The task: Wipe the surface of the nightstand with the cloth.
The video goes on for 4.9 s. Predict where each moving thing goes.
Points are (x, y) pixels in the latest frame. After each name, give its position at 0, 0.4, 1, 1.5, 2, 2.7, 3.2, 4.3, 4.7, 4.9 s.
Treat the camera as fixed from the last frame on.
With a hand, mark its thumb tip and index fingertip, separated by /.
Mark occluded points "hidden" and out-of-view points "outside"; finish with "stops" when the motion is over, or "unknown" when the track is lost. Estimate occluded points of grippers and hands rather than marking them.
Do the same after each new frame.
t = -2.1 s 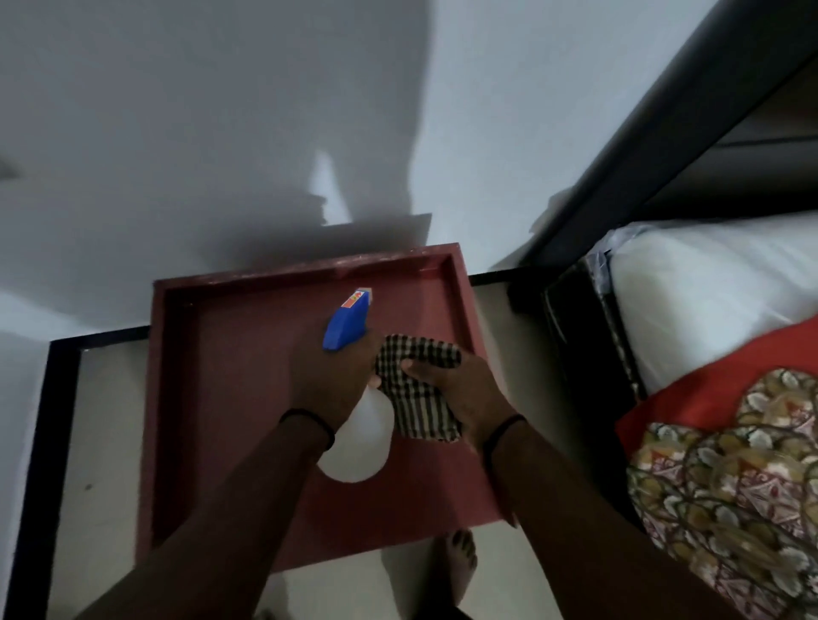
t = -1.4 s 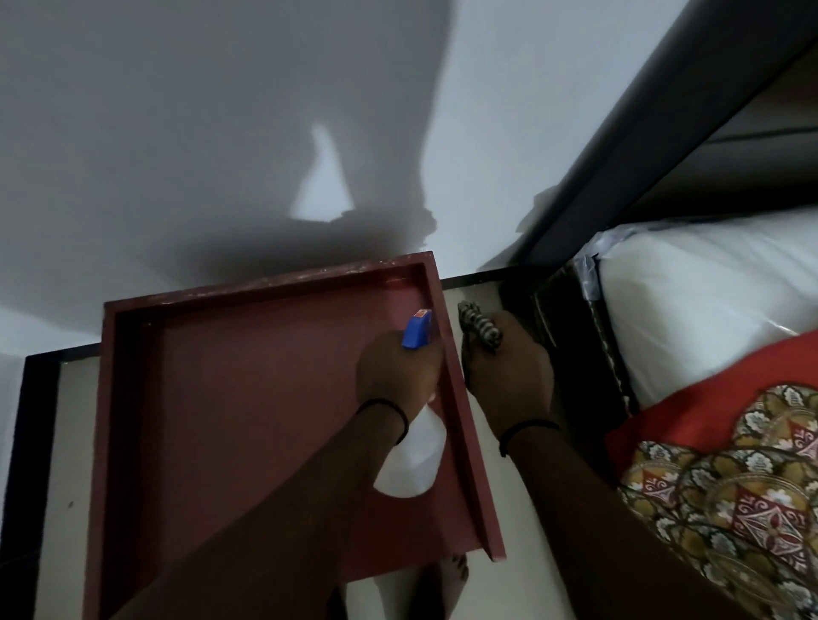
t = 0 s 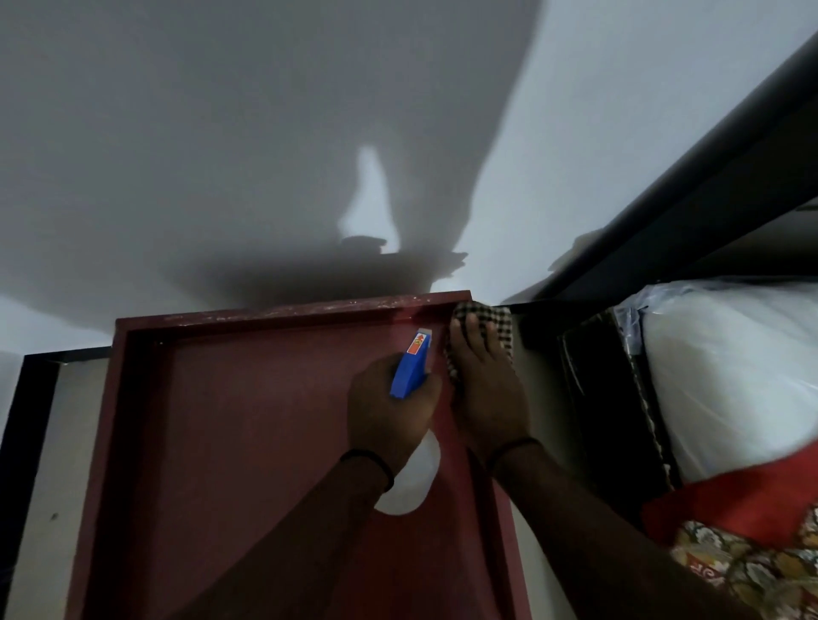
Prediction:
white spray bottle with blue nozzle: (409, 424) (397, 428) (383, 420) (386, 417) (363, 414) (339, 422) (329, 422) (311, 427) (317, 432) (307, 424)
checkered cloth: (481, 335) (479, 334) (469, 298) (471, 315) (448, 298) (431, 311) (409, 301) (414, 304) stops
left hand: (425, 371)/(416, 394) (416, 375)/(404, 395) (394, 374)/(388, 389) (405, 360)/(396, 380) (371, 362)/(363, 377) (351, 362)/(343, 382) (339, 369)/(331, 388) (325, 371)/(311, 391) (329, 374)/(321, 391) (319, 365)/(312, 382)
right hand: (455, 371)/(458, 327) (457, 373)/(456, 329) (438, 313)/(441, 278) (452, 347)/(450, 299) (406, 314)/(406, 272) (387, 331)/(391, 288) (363, 305)/(372, 266) (383, 323)/(376, 277) (389, 317)/(390, 272) (388, 319)/(391, 273)

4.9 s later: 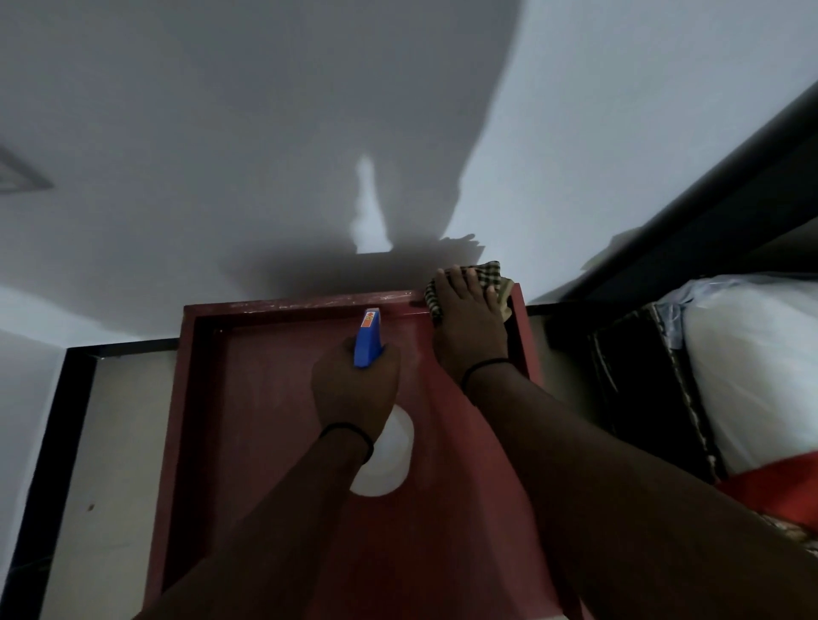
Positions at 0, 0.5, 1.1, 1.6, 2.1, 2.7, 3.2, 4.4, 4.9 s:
white spray bottle with blue nozzle: (376, 404) (373, 406) (367, 410) (358, 407) (360, 404) (355, 410) (343, 411) (306, 416) (301, 416)
checkered cloth: (469, 291) (444, 293) (441, 305) (432, 296) (428, 288) (420, 300) (408, 306) (383, 304) (378, 304)
left hand: (385, 349)/(382, 363) (380, 353)/(376, 368) (376, 356)/(370, 374) (364, 355)/(360, 369) (368, 349)/(362, 364) (362, 351)/(356, 368) (349, 358)/(343, 373) (316, 359)/(308, 376) (309, 357)/(304, 371)
right hand: (442, 309)/(444, 264) (404, 303)/(413, 259) (410, 333)/(412, 288) (394, 310)/(397, 267) (378, 298)/(383, 258) (377, 322)/(381, 276) (370, 336)/(369, 286) (343, 331)/(345, 285) (339, 335)/(339, 283)

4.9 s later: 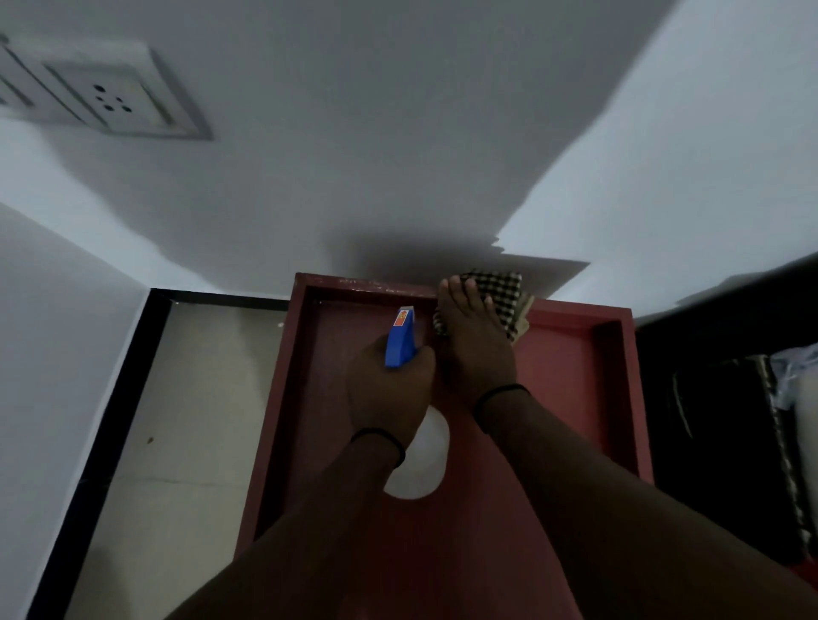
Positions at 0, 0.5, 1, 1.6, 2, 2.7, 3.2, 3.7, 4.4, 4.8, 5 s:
white spray bottle with blue nozzle: (409, 404) (408, 403) (390, 404) (388, 415) (397, 420) (367, 394) (366, 394) (355, 394) (349, 407) stops
checkered cloth: (487, 304) (477, 300) (465, 287) (458, 298) (473, 364) (460, 279) (443, 271) (434, 274) (395, 280) (395, 282) (381, 279)
left hand: (423, 347)/(417, 360) (419, 345)/(416, 359) (402, 350)/(399, 363) (401, 359)/(399, 371) (411, 367)/(405, 384) (380, 342)/(375, 357) (381, 336)/(374, 354) (364, 338)/(360, 349) (358, 350)/(356, 361) (365, 343)/(362, 359) (359, 341)/(358, 362)
right hand: (441, 328)/(451, 277) (425, 302)/(434, 260) (412, 281)/(418, 243) (408, 314)/(414, 269) (491, 336)/(489, 308) (448, 297)/(452, 271) (429, 297)/(427, 271) (418, 303)/(430, 264) (386, 320)/(396, 272) (386, 323)/(390, 275) (377, 294)/(386, 256)

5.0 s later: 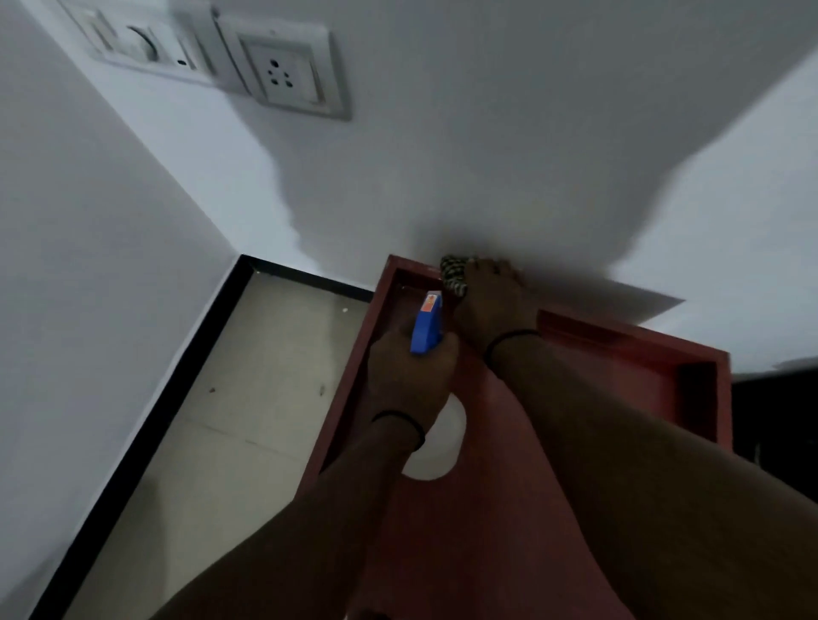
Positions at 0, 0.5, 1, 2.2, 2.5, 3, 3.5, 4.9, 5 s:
white spray bottle with blue nozzle: (429, 387) (420, 393) (419, 398) (457, 409) (595, 434) (693, 517) outside outside outside
checkered cloth: (468, 276) (440, 268) (408, 266) (527, 304) (634, 329) (710, 383) (740, 559) outside outside
left hand: (450, 326)/(442, 347) (429, 339)/(428, 357) (426, 341)/(424, 359) (478, 363)/(464, 389) (636, 399)/(612, 415) (739, 484)/(703, 485) outside outside outside
right hand: (462, 290)/(476, 256) (436, 308)/(438, 262) (423, 306)/(406, 263) (540, 342)/(514, 298) (651, 362)/(631, 320) (691, 422)/(683, 381) (716, 597)/(703, 547) outside outside

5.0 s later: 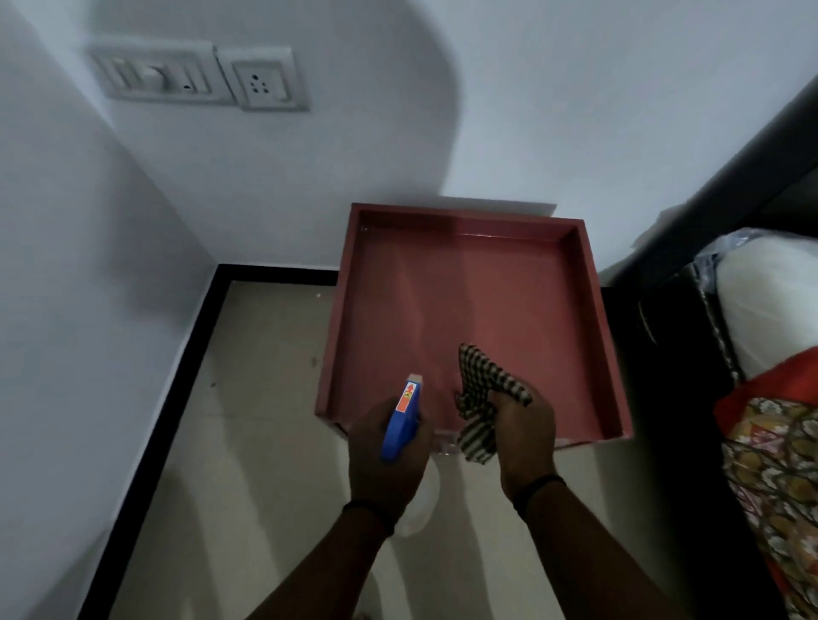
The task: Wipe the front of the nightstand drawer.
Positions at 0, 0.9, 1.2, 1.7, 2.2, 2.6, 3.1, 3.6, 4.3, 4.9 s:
white spray bottle with blue nozzle: (408, 458) (293, 306) (289, 322) (278, 386) (293, 453) (410, 474) (433, 483) (459, 464) (396, 466) (401, 459)
checkered cloth: (487, 399) (340, 196) (344, 221) (334, 302) (343, 437) (498, 455) (541, 410) (572, 355) (506, 332) (523, 329)
left hand: (423, 419)/(417, 427) (303, 260)/(299, 279) (299, 286)/(297, 296) (293, 348)/(292, 352) (315, 398)/(313, 413) (429, 426)/(419, 436) (449, 441)/(441, 459) (479, 426)/(459, 431) (417, 422)/(407, 416) (408, 411)/(404, 423)
right hand: (496, 396)/(481, 377) (346, 213)/(337, 190) (338, 246)/(330, 222) (323, 347)/(310, 321) (342, 459)/(324, 466) (506, 439)/(491, 420) (555, 401)/(547, 380) (576, 357)/(575, 329) (487, 344)/(483, 320) (498, 334)/(499, 313)

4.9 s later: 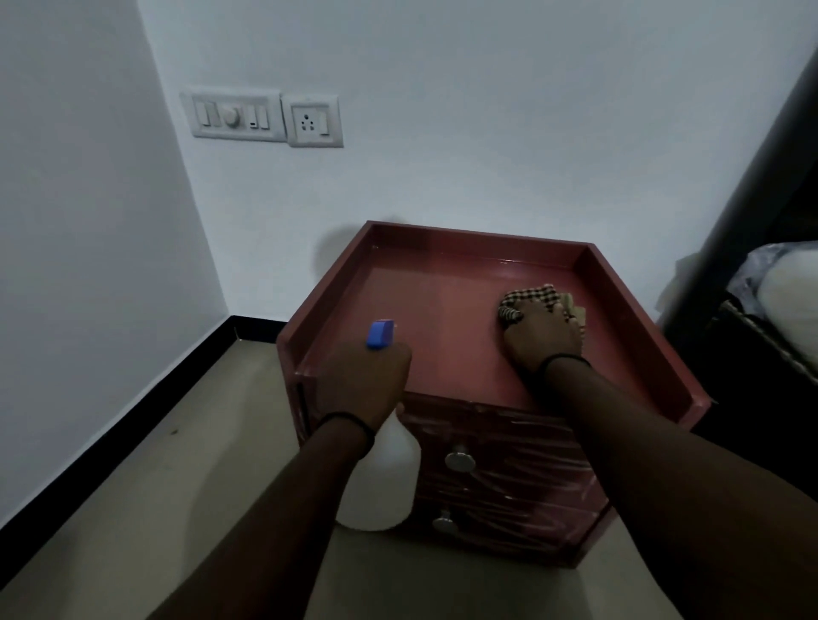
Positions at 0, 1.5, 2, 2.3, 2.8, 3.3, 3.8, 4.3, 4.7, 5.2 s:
white spray bottle with blue nozzle: (380, 428) (377, 460) (461, 533) (469, 532) (448, 549) (454, 529) (450, 550) (445, 545) (472, 540) (511, 547)
checkered cloth: (542, 313) (544, 335) (547, 351) (552, 357) (553, 358) (547, 352) (536, 365) (544, 380) (621, 406) (651, 429)
left hand: (397, 352)/(389, 372) (414, 396)/(404, 404) (497, 470)/(472, 480) (504, 475)/(477, 480) (479, 486)/(456, 487) (481, 479)/(471, 482) (489, 500)/(472, 496) (491, 495)/(475, 498) (505, 485)/(495, 475) (549, 502)/(524, 510)
right hand: (513, 314)/(513, 304) (526, 358)/(511, 333) (534, 384)/(514, 348) (543, 392)/(521, 349) (541, 393)/(520, 352) (531, 372)/(521, 344) (537, 368)/(543, 349) (527, 380)/(543, 357) (612, 390)/(639, 372) (652, 415)/(684, 404)

